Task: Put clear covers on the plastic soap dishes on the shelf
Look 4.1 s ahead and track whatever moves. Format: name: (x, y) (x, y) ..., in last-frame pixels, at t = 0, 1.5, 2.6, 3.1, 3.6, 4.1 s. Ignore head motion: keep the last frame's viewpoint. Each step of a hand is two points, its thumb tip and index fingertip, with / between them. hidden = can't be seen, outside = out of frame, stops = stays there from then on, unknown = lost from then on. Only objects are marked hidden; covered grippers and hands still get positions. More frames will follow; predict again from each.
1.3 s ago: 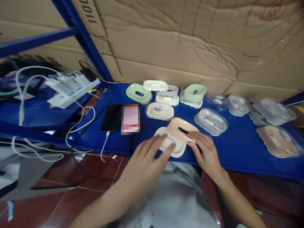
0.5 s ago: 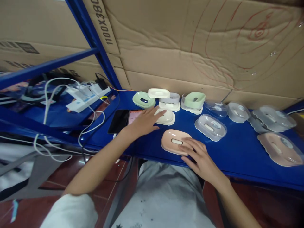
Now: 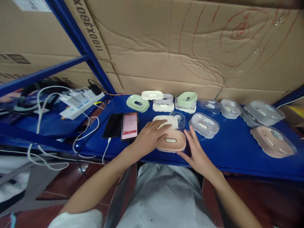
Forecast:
pink slotted soap dish insert: (171, 141) (169, 142) (170, 143) (176, 142) (186, 131) (186, 132)
clear cover with sticker: (174, 120) (173, 135) (170, 141) (177, 140) (186, 129) (186, 130)
left hand: (165, 132)/(170, 125) (165, 152)/(173, 135) (166, 154)/(168, 139) (172, 150)/(178, 137) (144, 107)/(143, 103) (150, 101)/(151, 100)
right hand: (179, 151)/(185, 130) (182, 151)/(177, 138) (179, 153)/(174, 139) (182, 153)/(182, 138) (190, 142)/(191, 128) (190, 143)/(190, 131)

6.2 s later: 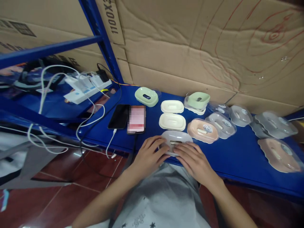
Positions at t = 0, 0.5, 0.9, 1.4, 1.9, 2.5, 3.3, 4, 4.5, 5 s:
cream soap dish base: (172, 122) (172, 122) (172, 122) (172, 122) (172, 122) (172, 122) (175, 126) (176, 142) (170, 150) (174, 154)
lavender slotted soap dish insert: (176, 141) (175, 140) (177, 141) (180, 140) (177, 143) (177, 142) (246, 150) (249, 151) stops
green slotted soap dish insert: (199, 99) (199, 99) (199, 99) (199, 99) (199, 99) (199, 99) (199, 99) (198, 100) (178, 138) (175, 143)
clear cover with sticker: (156, 94) (156, 94) (168, 106) (186, 123) (178, 139) (177, 140) (247, 148) (251, 149) stops
left hand: (168, 154)/(169, 149) (162, 118)/(164, 112) unknown
right hand: (180, 157)/(172, 151) (179, 154)/(170, 146) (180, 154)/(171, 145) (189, 151)/(205, 141) (183, 152)/(181, 138) (183, 154)/(178, 141) (247, 163)/(255, 151) (206, 108)/(200, 100) (179, 150)/(173, 143) (185, 157)/(178, 150)

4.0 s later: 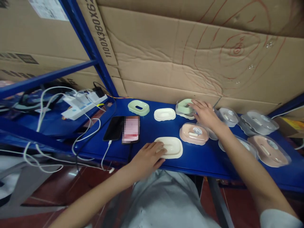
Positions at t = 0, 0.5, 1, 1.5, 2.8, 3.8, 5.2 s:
cream soap dish base: (169, 148) (162, 155) (167, 159) hidden hidden hidden hidden
cream soap dish base: (165, 115) (165, 115) (165, 115) (165, 115) (165, 115) (156, 108) (162, 146)
green slotted soap dish insert: (186, 106) (169, 143) (167, 148) (168, 147) (166, 151) (162, 123) (162, 108)
clear cover with sticker: (180, 108) (180, 108) (180, 108) (183, 107) (165, 149) (162, 121) (162, 106)
lavender slotted soap dish insert: (184, 113) (184, 113) (184, 113) (184, 113) (184, 113) (184, 113) (180, 141)
left hand: (162, 159)/(166, 153) (161, 159)/(162, 144) (162, 161)/(163, 153) (160, 160)/(163, 151) (162, 163)/(162, 143) (149, 118)/(149, 116) (154, 154)/(157, 140)
right hand: (194, 112)/(188, 106) (170, 155)/(165, 149) (178, 161)/(171, 155) (187, 109)/(185, 108) (174, 164)/(165, 150) (171, 126)/(164, 118) (184, 152)/(181, 147)

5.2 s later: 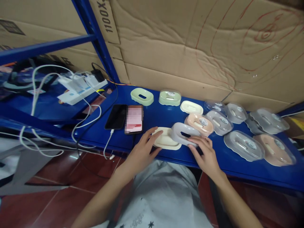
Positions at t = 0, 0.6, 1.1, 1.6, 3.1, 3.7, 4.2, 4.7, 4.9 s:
cream soap dish base: (166, 139) (167, 141) (169, 146) (168, 138) (165, 135) (165, 143) hidden hidden hidden
lavender slotted soap dish insert: (186, 134) (176, 129) (169, 115) (169, 115) (169, 115) (165, 133) (167, 133) stops
cream soap dish base: (192, 108) (192, 108) (192, 108) (186, 102) (194, 142) (201, 142) stops
left hand: (158, 146)/(163, 132) (160, 147)/(163, 135) (163, 156)/(163, 154) (165, 148)/(165, 145) (159, 140)/(161, 135) (160, 144)/(166, 136) (161, 145)/(167, 138) stops
right hand: (190, 146)/(187, 141) (182, 138)/(177, 133) (182, 113)/(178, 110) (185, 105)/(185, 104) (189, 134)/(181, 127) (174, 144)/(171, 141) unknown

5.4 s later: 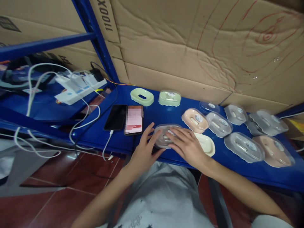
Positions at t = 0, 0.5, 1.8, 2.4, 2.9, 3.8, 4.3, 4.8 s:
lavender slotted soap dish insert: (168, 137) (170, 137) (171, 124) (170, 121) (178, 110) stops
cream soap dish base: (203, 144) (203, 144) (203, 144) (203, 144) (189, 140) (189, 139) (189, 147) hidden
green slotted soap dish insert: (142, 97) (142, 97) (142, 97) (142, 97) (142, 97) (169, 132) (187, 136) (182, 137)
clear cover with sticker: (169, 134) (171, 135) (174, 122) (172, 119) (179, 107) stops
left hand: (162, 147)/(162, 130) (164, 148)/(165, 131) (164, 131)/(169, 122) (164, 128)/(167, 120) (162, 110)/(171, 102) (167, 140)/(171, 137) (180, 146)/(185, 139) (174, 147)/(178, 141)
right hand: (171, 145)/(165, 135) (173, 148)/(165, 137) (182, 134)/(178, 119) (185, 135)/(180, 123) (186, 150)/(182, 135) (191, 158)/(189, 142) (197, 149)/(194, 137) (213, 116)/(208, 110)

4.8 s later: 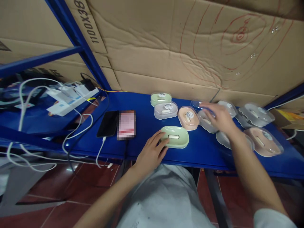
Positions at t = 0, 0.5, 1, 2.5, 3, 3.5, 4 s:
pink slotted soap dish insert: (189, 118) (189, 118) (189, 118) (187, 120) (184, 111) stops
clear cover with sticker: (189, 117) (189, 117) (189, 117) (188, 118) (185, 109) stops
clear cover with sticker: (199, 105) (201, 99) (171, 138) stops
left hand: (167, 148)/(170, 141) (165, 149)/(167, 143) (166, 149)/(160, 128) (157, 122)/(158, 104) (147, 134)/(152, 126) (129, 143)/(128, 135) (140, 125)/(125, 115)
right hand: (201, 113)/(197, 108) (199, 103)/(199, 98) (177, 147)/(172, 132) (184, 113)/(188, 108) (180, 115)/(180, 106) stops

